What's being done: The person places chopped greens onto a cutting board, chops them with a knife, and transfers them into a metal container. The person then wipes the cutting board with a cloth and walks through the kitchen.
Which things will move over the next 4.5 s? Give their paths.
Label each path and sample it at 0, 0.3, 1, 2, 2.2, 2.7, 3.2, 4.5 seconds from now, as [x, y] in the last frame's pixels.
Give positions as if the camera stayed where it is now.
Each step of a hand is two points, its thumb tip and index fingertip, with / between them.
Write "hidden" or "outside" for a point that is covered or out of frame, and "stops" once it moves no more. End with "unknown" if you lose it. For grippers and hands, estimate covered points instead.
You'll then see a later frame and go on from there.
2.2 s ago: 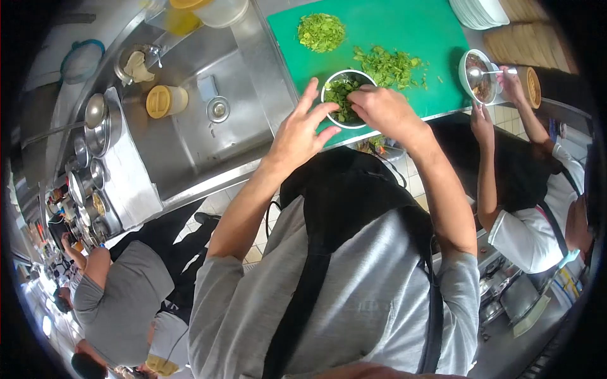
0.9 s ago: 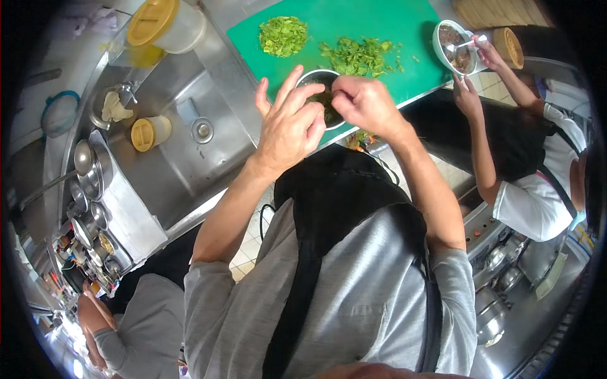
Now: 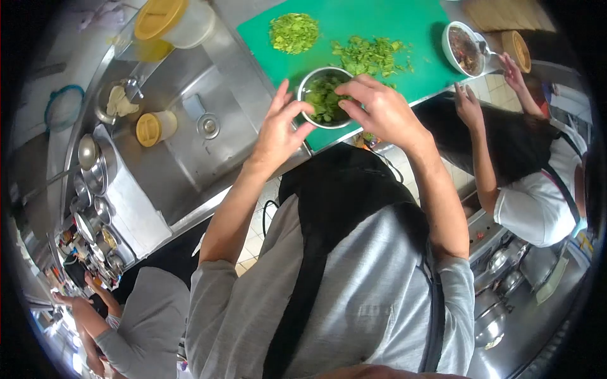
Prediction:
round metal container: [328, 98] [365, 104] [430, 138] [428, 149] [431, 142] [426, 117] [419, 101] [423, 123]
pile of chopped green leaves: [371, 56] [371, 56] [371, 56] [383, 76] [375, 71] [380, 64] [399, 59] [413, 122]
left hand: [316, 125]/[312, 109] [344, 132]/[345, 122] [375, 115]/[372, 74] [400, 60]/[397, 52] [384, 56]/[365, 31] [378, 69]/[386, 56] [423, 115]/[435, 98] [428, 92]/[437, 87]
right hand: [348, 106]/[344, 95] [400, 128]/[401, 98] [447, 159]/[434, 136] [442, 167]/[434, 147] [444, 160]/[434, 141] [441, 137]/[430, 120] [426, 119]/[422, 101] [435, 141]/[428, 125]

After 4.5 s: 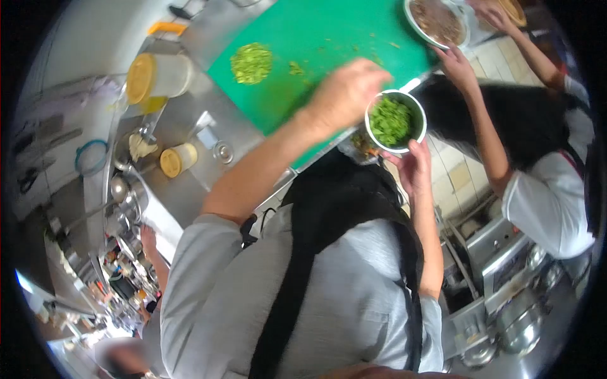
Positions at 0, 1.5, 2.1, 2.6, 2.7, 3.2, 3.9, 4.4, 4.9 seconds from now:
round metal container: [396, 121] [393, 139] [390, 133] [391, 137] [391, 139] [392, 137] [412, 149] [426, 156] [441, 161]
pile of chopped green leaves: [390, 121] [391, 139] [389, 133] [389, 137] [389, 138] [387, 136] [408, 147] [425, 155] [439, 160]
pile of chopped green stems: [251, 63] [251, 63] [251, 63] [251, 63] [257, 59] [276, 65] [293, 64] [368, 127] [368, 127]
left hand: [377, 88]/[387, 78] [366, 43]/[380, 31] [355, 92]/[368, 75] [300, 70]/[303, 53] [253, 57]/[237, 45] [233, 69]/[227, 56] [288, 49]/[281, 32] [372, 107]/[370, 88] [387, 140]/[390, 130]
right hand: [411, 140]/[408, 121] [406, 156]/[407, 139] [402, 148]/[402, 133] [404, 152]/[403, 136] [403, 154]/[403, 138] [404, 151]/[403, 138] [421, 166]/[422, 153] [436, 173]/[434, 160] [451, 178]/[449, 164]

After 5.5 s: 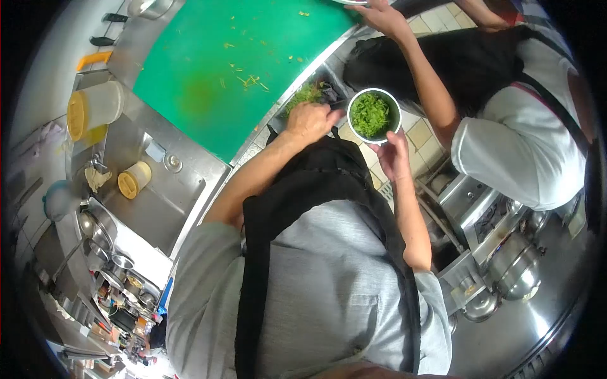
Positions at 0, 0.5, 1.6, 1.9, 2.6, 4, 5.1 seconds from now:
round metal container: [374, 116] [385, 116] [198, 345] [183, 359] [125, 360] hidden hidden
pile of chopped green leaves: [370, 115] [388, 116] [200, 345] [184, 358] [123, 361] hidden hidden
left hand: [333, 115]/[327, 109] [323, 133]/[334, 108] [215, 345]/[211, 346] [194, 357]/[191, 359] [127, 361]/[127, 362] [147, 317]/[135, 300] [102, 177]/[83, 178]
right hand: [390, 132]/[385, 113] [401, 136]/[381, 118] [216, 273]/[215, 268] [203, 284]/[202, 280] [132, 264]/[133, 263] [167, 294]/[164, 286] [218, 213]/[211, 197]

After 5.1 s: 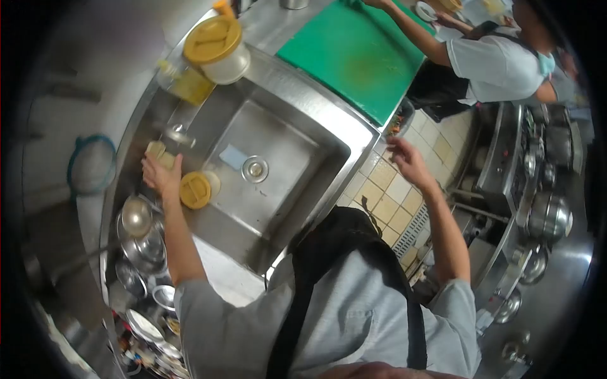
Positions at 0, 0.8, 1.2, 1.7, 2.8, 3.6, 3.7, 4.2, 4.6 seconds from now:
beige cleaning cloth: [159, 155] [273, 169] [334, 66] [330, 35] [352, 51] stops
left hand: [179, 156]/[146, 150] [276, 160]/[270, 149] [351, 55]/[328, 42] [345, 32]/[342, 21] [299, 28]/[296, 28] [269, 27]/[268, 22] [271, 36]/[270, 33] [280, 36]/[271, 38] [272, 39]/[273, 34]
right hand: [395, 155]/[387, 141] [428, 125]/[426, 114] [424, 124]/[419, 123] [435, 127]/[431, 131] [422, 118]/[420, 120] [420, 126]/[417, 128] stops

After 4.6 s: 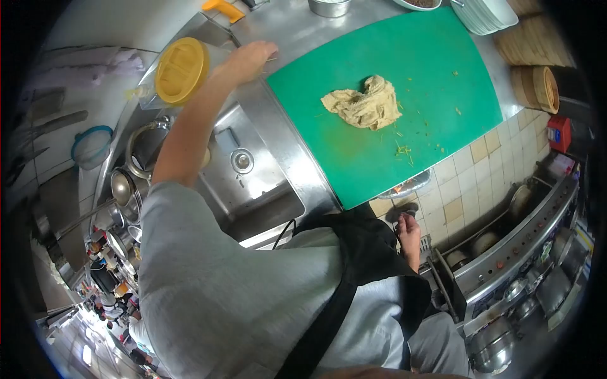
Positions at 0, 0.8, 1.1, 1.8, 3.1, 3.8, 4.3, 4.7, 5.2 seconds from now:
beige cleaning cloth: [366, 104] [366, 104] [374, 103] [293, 61] [426, 140] [450, 131] [447, 143] [393, 42] [434, 175]
left hand: [267, 59]/[274, 51] [264, 82]/[267, 76] [361, 125]/[363, 112] [270, 58]/[259, 40] [436, 149]/[442, 148] [464, 129]/[472, 130] [457, 163]/[464, 166] [411, 54]/[415, 45] [439, 185]/[454, 178]
right hand: [401, 217]/[398, 217] [397, 213]/[395, 212] [398, 217]/[396, 216] [398, 216]/[397, 216] [396, 231]/[392, 230] [393, 242]/[390, 241] [392, 244]/[388, 244] [402, 239]/[397, 239] [401, 237]/[398, 236]

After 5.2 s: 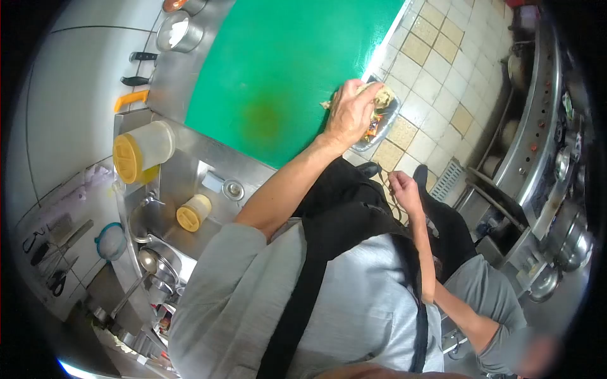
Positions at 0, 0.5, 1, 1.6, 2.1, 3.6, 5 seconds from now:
beige cleaning cloth: [371, 97] [298, 102] [344, 88] [299, 222] [277, 111] [223, 155] [385, 98]
left hand: [365, 102]/[375, 84] [301, 115]/[300, 93] [364, 95]/[365, 89] [302, 221]/[299, 209] [284, 113]/[284, 104] [228, 168]/[217, 153] [395, 103]/[388, 101]
right hand: [390, 176]/[389, 177] [398, 184]/[396, 184] [408, 185]/[405, 184] [428, 195]/[425, 196] [421, 182]/[418, 183] [408, 162]/[410, 162] [467, 151]/[465, 151]

